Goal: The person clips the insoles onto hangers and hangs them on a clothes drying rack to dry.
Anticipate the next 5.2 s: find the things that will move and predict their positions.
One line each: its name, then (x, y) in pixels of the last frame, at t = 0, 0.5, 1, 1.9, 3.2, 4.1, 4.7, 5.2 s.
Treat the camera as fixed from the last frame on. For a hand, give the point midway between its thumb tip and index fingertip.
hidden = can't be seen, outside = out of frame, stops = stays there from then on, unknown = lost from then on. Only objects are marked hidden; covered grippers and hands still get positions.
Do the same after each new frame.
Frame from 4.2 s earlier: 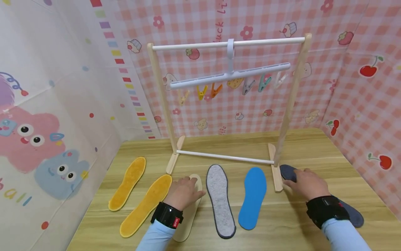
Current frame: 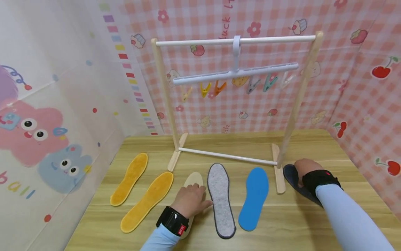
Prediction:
dark navy insole: (313, 197) (315, 196) (311, 197) (304, 194) (281, 186) (263, 180) (253, 175) (246, 173)
left hand: (206, 195) (210, 194) (208, 190) (207, 189) (204, 184) (201, 175) (201, 169) (200, 163)
right hand: (294, 177) (294, 179) (294, 176) (292, 175) (280, 159) (264, 157) (254, 154) (246, 153)

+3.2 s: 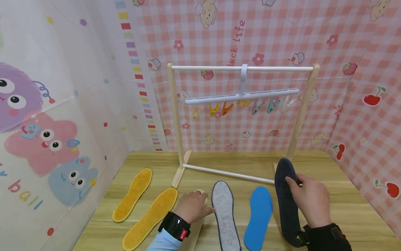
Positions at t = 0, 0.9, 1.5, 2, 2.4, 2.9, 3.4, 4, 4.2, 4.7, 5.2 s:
dark navy insole: (287, 202) (269, 196) (260, 190) (252, 188) (249, 188) (247, 187) (242, 185) (236, 184) stops
left hand: (209, 200) (207, 190) (207, 184) (206, 178) (204, 172) (199, 161) (193, 145) (191, 127) (192, 122) (196, 111) (200, 113)
right hand: (285, 175) (269, 172) (260, 170) (252, 168) (249, 167) (246, 167) (241, 165) (234, 165) stops

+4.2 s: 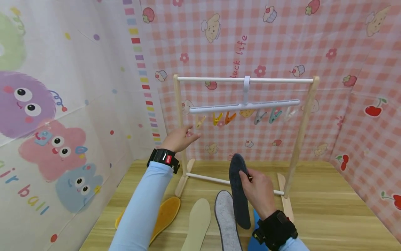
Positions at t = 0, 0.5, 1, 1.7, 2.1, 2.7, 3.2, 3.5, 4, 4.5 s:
dark navy insole: (239, 191) (238, 189) (241, 190) (242, 191) (240, 190) (237, 189) (232, 185) (229, 184) (229, 186) (229, 188)
pale lavender hanger with colorful clips: (246, 106) (246, 106) (245, 106) (246, 105) (246, 105) (248, 106) (249, 106) (250, 107) (252, 108) (254, 108)
left hand: (196, 129) (200, 120) (204, 121) (206, 129) (209, 132) (212, 129) (215, 128) (217, 129) (219, 131) (220, 130)
right hand: (237, 172) (237, 170) (239, 171) (237, 171) (236, 171) (232, 169) (227, 166) (224, 163) (223, 164) (224, 167)

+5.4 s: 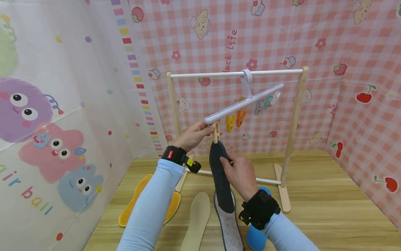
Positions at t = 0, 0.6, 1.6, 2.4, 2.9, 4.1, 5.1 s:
dark navy insole: (221, 177) (216, 174) (213, 156) stops
bright blue insole: (256, 235) (256, 235) (256, 235) (256, 235) (256, 235) (256, 235) (265, 212)
left hand: (215, 123) (214, 123) (211, 125) (201, 141) (194, 154) (173, 191) (170, 206)
right hand: (219, 155) (216, 153) (222, 160) (230, 165) (238, 170) (265, 184) (263, 202)

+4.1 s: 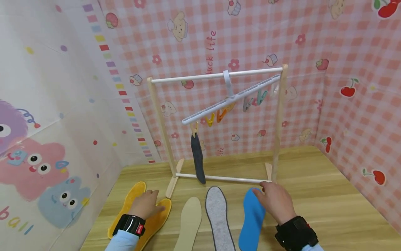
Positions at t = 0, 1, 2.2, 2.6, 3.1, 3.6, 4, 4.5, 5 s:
left hand: (162, 197) (159, 212) (174, 216) (178, 215) (180, 216) (180, 217) stops
right hand: (252, 185) (252, 203) (249, 208) (249, 208) (251, 204) (251, 201) (250, 202) (250, 201) (249, 199)

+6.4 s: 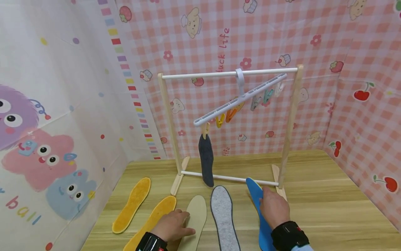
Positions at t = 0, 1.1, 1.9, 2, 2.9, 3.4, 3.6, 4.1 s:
bright blue insole: (262, 214) (261, 205) (256, 199) (255, 199) (250, 195) (249, 195) (249, 195) (247, 192)
right hand: (259, 194) (258, 182) (253, 178) (253, 178) (247, 177) (246, 176) stops

